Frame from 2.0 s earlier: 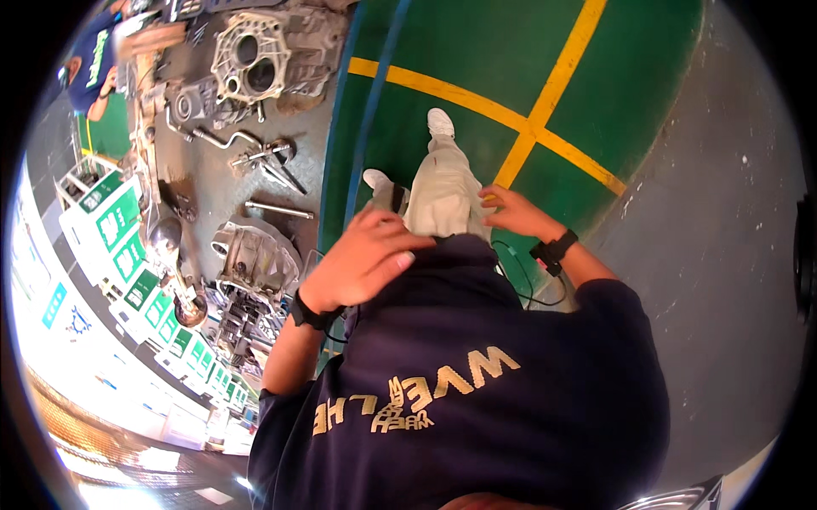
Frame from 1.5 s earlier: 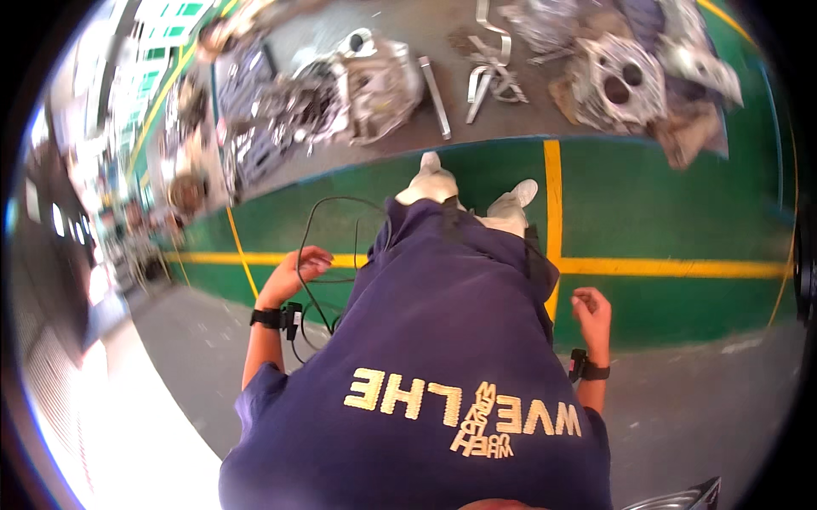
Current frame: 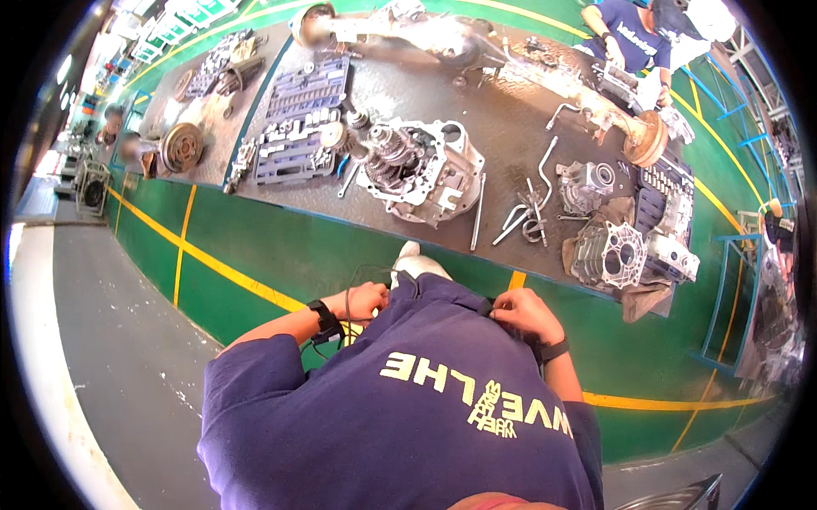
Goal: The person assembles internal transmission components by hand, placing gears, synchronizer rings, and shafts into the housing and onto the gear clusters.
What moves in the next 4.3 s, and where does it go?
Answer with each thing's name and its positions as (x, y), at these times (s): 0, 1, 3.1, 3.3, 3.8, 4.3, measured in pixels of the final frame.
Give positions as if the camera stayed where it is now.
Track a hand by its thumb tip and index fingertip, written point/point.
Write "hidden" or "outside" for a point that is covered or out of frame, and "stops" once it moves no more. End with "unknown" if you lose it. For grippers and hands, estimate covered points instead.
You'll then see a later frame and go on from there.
left hand: (378, 325)/(382, 316) (261, 208)/(269, 208) (368, 178)/(375, 163) (376, 176)/(381, 166) (377, 175)/(381, 168) (372, 180)/(376, 174)
right hand: (496, 314)/(498, 311) (447, 254)/(451, 256) (489, 204)/(495, 197) (501, 186)/(508, 180) (535, 172)/(543, 168) (525, 210)/(531, 219)

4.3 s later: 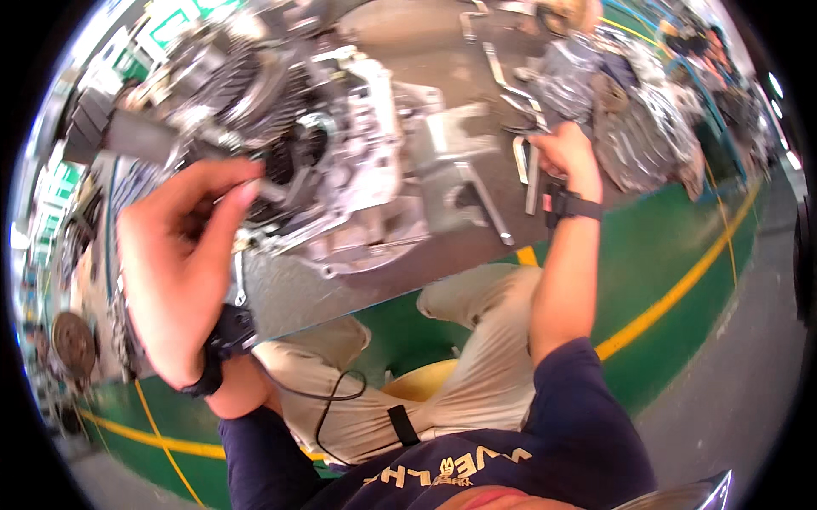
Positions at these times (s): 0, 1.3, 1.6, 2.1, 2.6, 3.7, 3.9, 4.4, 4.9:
straight shift rod with fork: (536, 133) (567, 124) (554, 133) (563, 161) stops
left hand: (255, 183)/(260, 163) (260, 177)/(266, 155) (252, 179)/(255, 152) (121, 102)/(95, 119) (163, 78)/(191, 77) (149, 81)/(168, 54) (153, 87)/(187, 67) (138, 86)/(179, 74) (152, 80)/(185, 67)
right hand: (540, 143)/(552, 151) (564, 132)/(574, 131) (561, 125)/(572, 118) outside outside outside outside outside outside

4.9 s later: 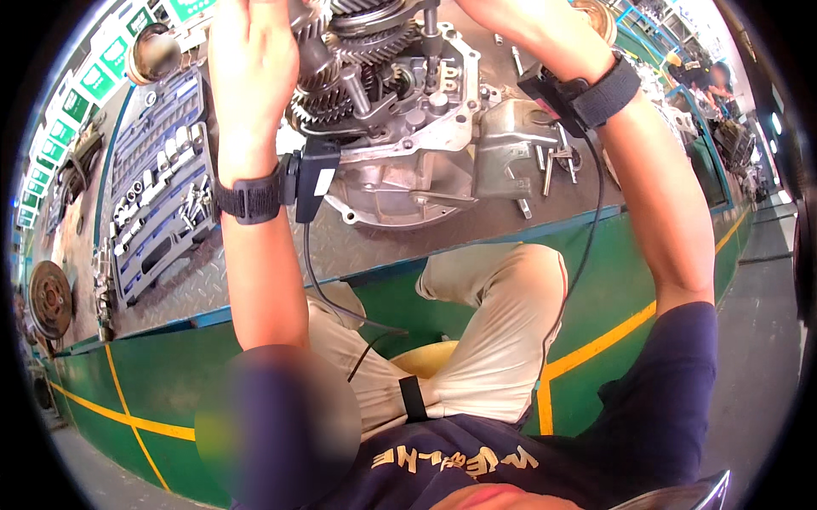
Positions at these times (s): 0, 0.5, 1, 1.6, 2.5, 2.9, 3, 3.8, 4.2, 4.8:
steel socket extension bar: (525, 207) (515, 183) (602, 128) (461, 71) (443, 31) (447, 25) (459, 35) (463, 16) (451, 22) (689, 65)
right hand: outside (512, 197)/(530, 190) (580, 153)/(563, 147) (433, 99)/(387, 132) (421, 50)/(353, 83) (429, 54)/(367, 99) (439, 55)/(390, 96) (442, 39)/(395, 76) (438, 45)/(394, 92) (660, 65)/(637, 73)

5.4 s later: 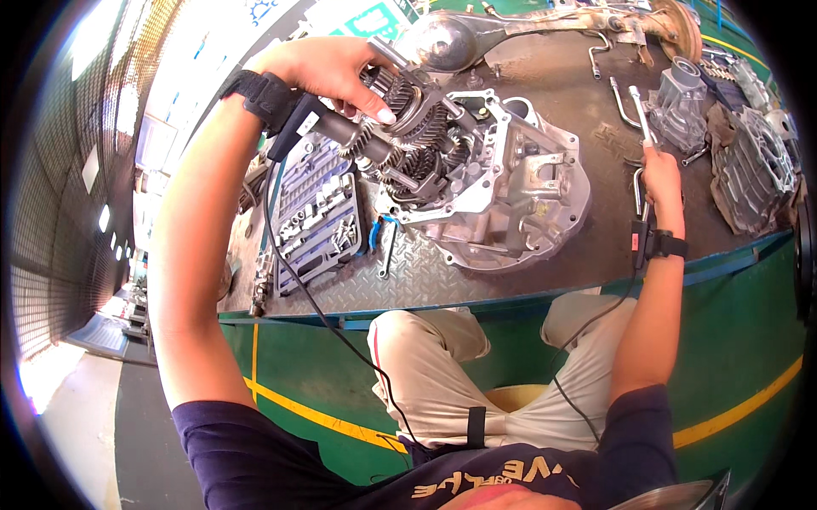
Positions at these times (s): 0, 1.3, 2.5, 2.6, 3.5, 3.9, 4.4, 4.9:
transmission housing with gear shafts: (465, 168) (465, 168) (465, 168) (465, 168) (466, 195) (477, 214) (479, 221) (494, 195)
steel socket extension bar: (645, 127) (615, 161) (607, 164) stops
left hand: (386, 119)/(390, 78) (384, 112)/(397, 69) (326, 131)/(357, 104) (326, 126)/(362, 100) (361, 130)/(378, 113) (382, 118)/(384, 103) (377, 114)/(380, 94) (310, 120)/(339, 116)
right hand: (648, 141)/(644, 163) (622, 196)/(640, 181) (462, 109)/(463, 90) (458, 110)/(463, 92) (453, 134)/(485, 112) (478, 159)/(514, 148) (486, 166)/(516, 157) (390, 159)/(405, 160)

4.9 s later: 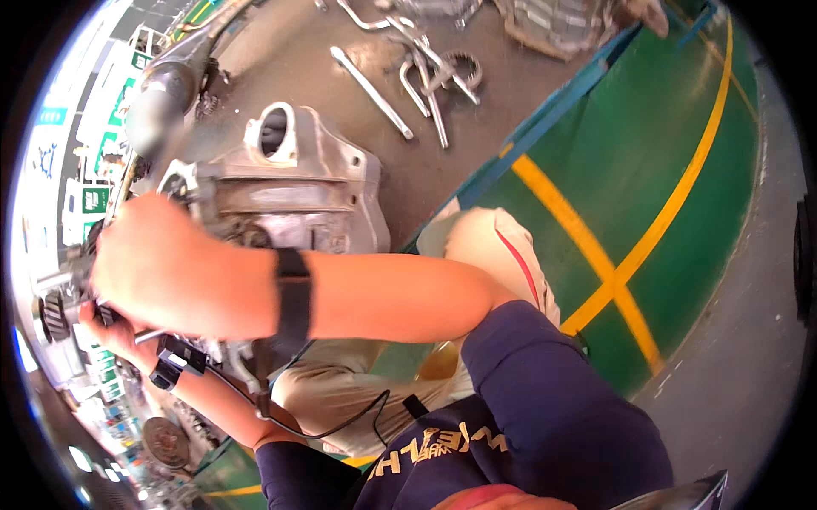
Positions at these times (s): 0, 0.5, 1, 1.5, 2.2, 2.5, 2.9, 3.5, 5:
transmission housing with gear shafts: (262, 217) (223, 231) (240, 300) (263, 270) (248, 283) (231, 303) (258, 263) stops
straight shift rod with fork: (437, 61) (437, 61) (437, 61) (437, 61) (437, 61) (437, 61) (437, 61) (469, 37) (480, 25)
left hand: (86, 299)/(103, 266) (71, 300)/(80, 280) (89, 306)/(95, 294) (103, 298)/(94, 262) (100, 341)/(86, 284) (113, 337)/(92, 285) (113, 338)/(93, 290) (113, 334)/(96, 292) (111, 323)/(97, 282)
right hand: (132, 304)/(144, 288) (118, 322)/(118, 311) (173, 300)/(177, 280) (244, 248)/(223, 231) (226, 268)/(208, 244) (229, 261)/(208, 236) (443, 44)/(460, 42) (459, 34)/(471, 27) (480, 39)/(487, 29)

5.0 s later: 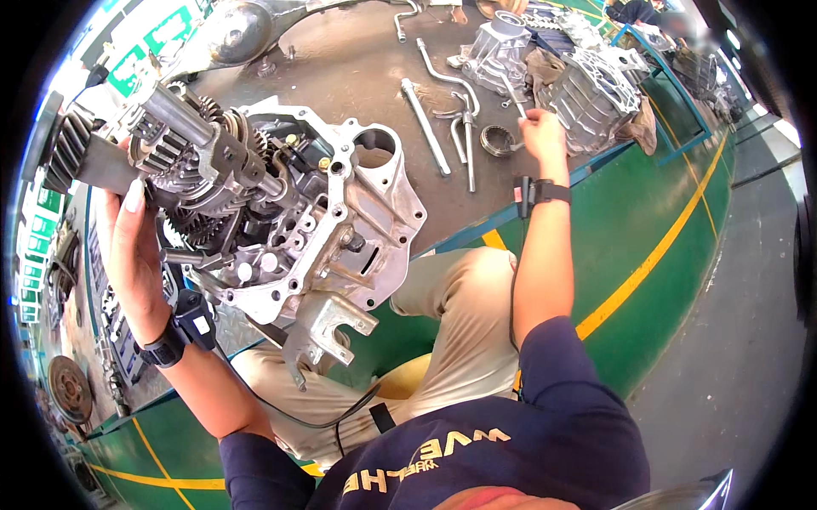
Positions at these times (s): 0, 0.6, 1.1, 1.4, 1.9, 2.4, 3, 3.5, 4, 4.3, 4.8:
transmission housing with gear shafts: (296, 217) (291, 219) (291, 211) (290, 213) (275, 218) stops
straight shift rod with fork: (522, 112) (520, 127) (517, 127) (531, 129) hidden hidden hidden hidden hidden hidden (504, 152)
steel synchronizer sleeve ring: (498, 140) (498, 140) (498, 140) (498, 140) (494, 137) (485, 127) (484, 119) (83, 450) hidden (31, 222) (106, 183)
left hand: (129, 184)/(125, 141) (138, 185)/(132, 139) (137, 189)/(132, 145) (175, 162)/(161, 117) unknown
right hand: (517, 123)/(524, 117) (524, 137)/(528, 131) (522, 137)/(524, 131) (535, 141)/(539, 132) (511, 140)/(509, 118) (492, 139)/(500, 118) (480, 125)/(491, 124) (304, 345)/(277, 257) (162, 142)/(98, 88) (173, 124)/(116, 73) (422, 6)/outside

